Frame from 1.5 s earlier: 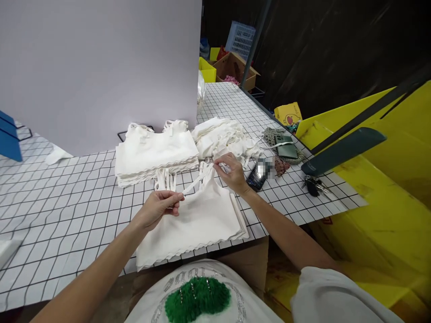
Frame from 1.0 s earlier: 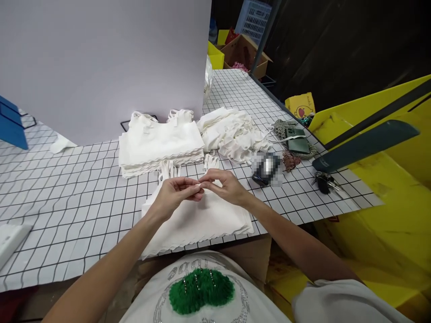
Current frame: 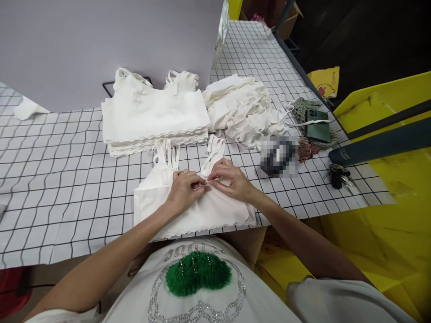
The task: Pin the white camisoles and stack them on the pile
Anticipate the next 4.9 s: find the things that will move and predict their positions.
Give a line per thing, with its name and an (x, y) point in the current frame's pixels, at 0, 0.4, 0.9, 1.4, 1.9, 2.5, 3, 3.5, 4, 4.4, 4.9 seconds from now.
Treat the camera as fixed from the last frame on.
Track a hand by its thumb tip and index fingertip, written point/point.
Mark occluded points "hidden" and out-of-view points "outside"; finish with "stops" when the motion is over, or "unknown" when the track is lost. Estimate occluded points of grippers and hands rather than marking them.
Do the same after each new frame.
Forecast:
white camisole: hidden hidden hidden hidden hidden hidden (241, 103) hidden (157, 125) (178, 147) (150, 122)
left hand: (207, 186)/(205, 188) (206, 186)/(204, 189) (207, 187)/(204, 190) (208, 186)/(204, 191) (207, 187)/(204, 189) (188, 223)/(187, 192) (170, 195)/(174, 173) (181, 126)/(189, 111) unknown
right hand: (210, 180)/(210, 184) (209, 179)/(209, 184) (208, 181)/(209, 185) (211, 182)/(214, 190) (211, 127)/(223, 138) (222, 211)/(216, 182) (249, 88)/(245, 93) unknown

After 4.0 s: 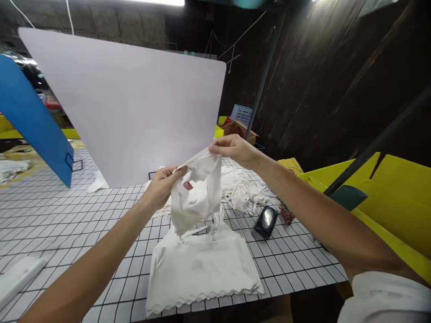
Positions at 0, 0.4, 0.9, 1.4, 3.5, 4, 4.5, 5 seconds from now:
white camisole: (197, 193) (201, 201) (193, 192) (206, 197) (203, 198) (201, 223) (201, 260) (200, 258)
left hand: (192, 166)/(193, 176) (186, 180)/(193, 184) (186, 167)/(188, 176) (195, 160)/(192, 165) unknown
right hand: (204, 151)/(209, 156) (201, 161)/(205, 166) (204, 168)/(204, 172) (188, 170)/(195, 169) (243, 173)/(245, 170) (239, 213)/(238, 214) (251, 279)/(238, 277) (215, 220)/(209, 220)

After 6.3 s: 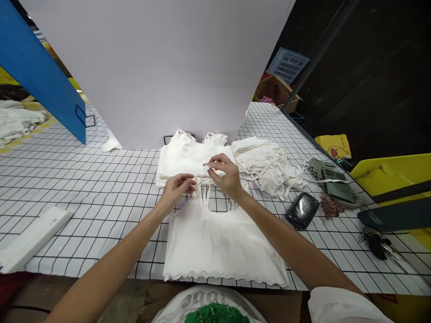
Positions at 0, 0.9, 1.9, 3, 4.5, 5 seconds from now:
white camisole: (221, 244) (219, 244) (220, 248) (220, 246) (221, 246) (231, 249)
left hand: (194, 180)/(195, 179) (201, 213)/(199, 210) (202, 225)/(203, 227) (202, 226)/(201, 229) (223, 201)/(221, 198) (255, 177)/(245, 177)
right hand: (207, 166)/(206, 169) (203, 200)/(203, 203) (206, 216)/(209, 222) (202, 216)/(204, 223) (227, 187)/(230, 188) (251, 191)/(253, 196)

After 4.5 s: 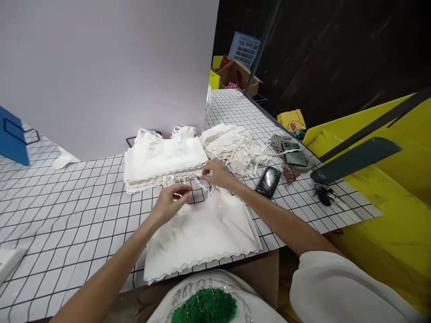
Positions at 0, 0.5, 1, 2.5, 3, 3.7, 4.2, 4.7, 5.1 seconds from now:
white camisole: (201, 235) (206, 235) (204, 237) (209, 236) (210, 235) (208, 233) (204, 236) stops
left hand: (194, 192)/(193, 190) (217, 163)/(210, 165) (226, 141)/(212, 150) (213, 178)/(227, 186) (206, 194)/(210, 188) (214, 206)/(208, 202) (216, 173)/(213, 178) (202, 158)/(199, 155) (205, 194)/(200, 194)
right hand: (201, 177)/(204, 178) (216, 177)/(219, 181) (221, 186)/(213, 180) (225, 164)/(207, 179) (217, 183)/(220, 190) (225, 187)/(225, 190) (218, 173)/(214, 173) (216, 165)/(217, 165) (222, 164)/(220, 164)

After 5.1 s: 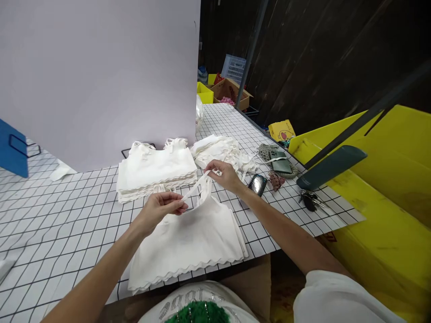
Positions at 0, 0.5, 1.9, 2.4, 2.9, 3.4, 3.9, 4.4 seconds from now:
left hand: (188, 200)/(185, 201) (198, 210)/(195, 206) (203, 221)/(204, 222) (205, 222)/(202, 225) (204, 221)/(200, 225) (206, 223)/(204, 222) stops
right hand: (207, 172)/(206, 173) (201, 214)/(193, 203) (208, 212)/(208, 217) (206, 213)/(206, 219) (204, 214)/(203, 220) (204, 183)/(204, 184) (204, 194)/(203, 196) (207, 171)/(202, 175)

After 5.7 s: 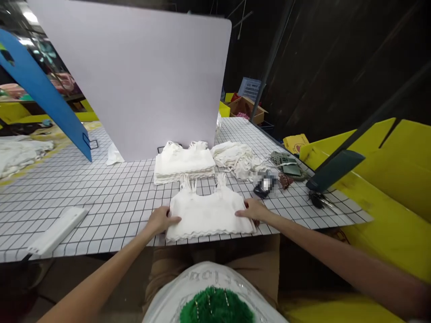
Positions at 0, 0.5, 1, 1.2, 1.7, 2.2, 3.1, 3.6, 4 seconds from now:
white camisole: (207, 213) (207, 210) (184, 132) (180, 122) (185, 157) stops
stack of white camisoles: (209, 216) (207, 214) (184, 136) (180, 127) (185, 161) (183, 164) stops
white camisole: hidden hidden hidden hidden hidden hidden (241, 132) (207, 179) (192, 201)
left hand: (179, 218)/(170, 218) (178, 202)/(175, 208) (152, 127)/(152, 127) (151, 123)/(152, 125) (163, 155)/(161, 157) (173, 161)/(172, 152) (213, 157)/(213, 153) (198, 190)/(206, 188) (176, 214)/(184, 209)
right hand: (236, 216)/(243, 208) (232, 206)/(235, 204) (213, 128)/(214, 126) (207, 123)/(207, 122) (206, 153)/(207, 154) (192, 164)/(195, 155) (253, 99)/(257, 109) (293, 129)/(289, 135) (215, 191)/(214, 191)

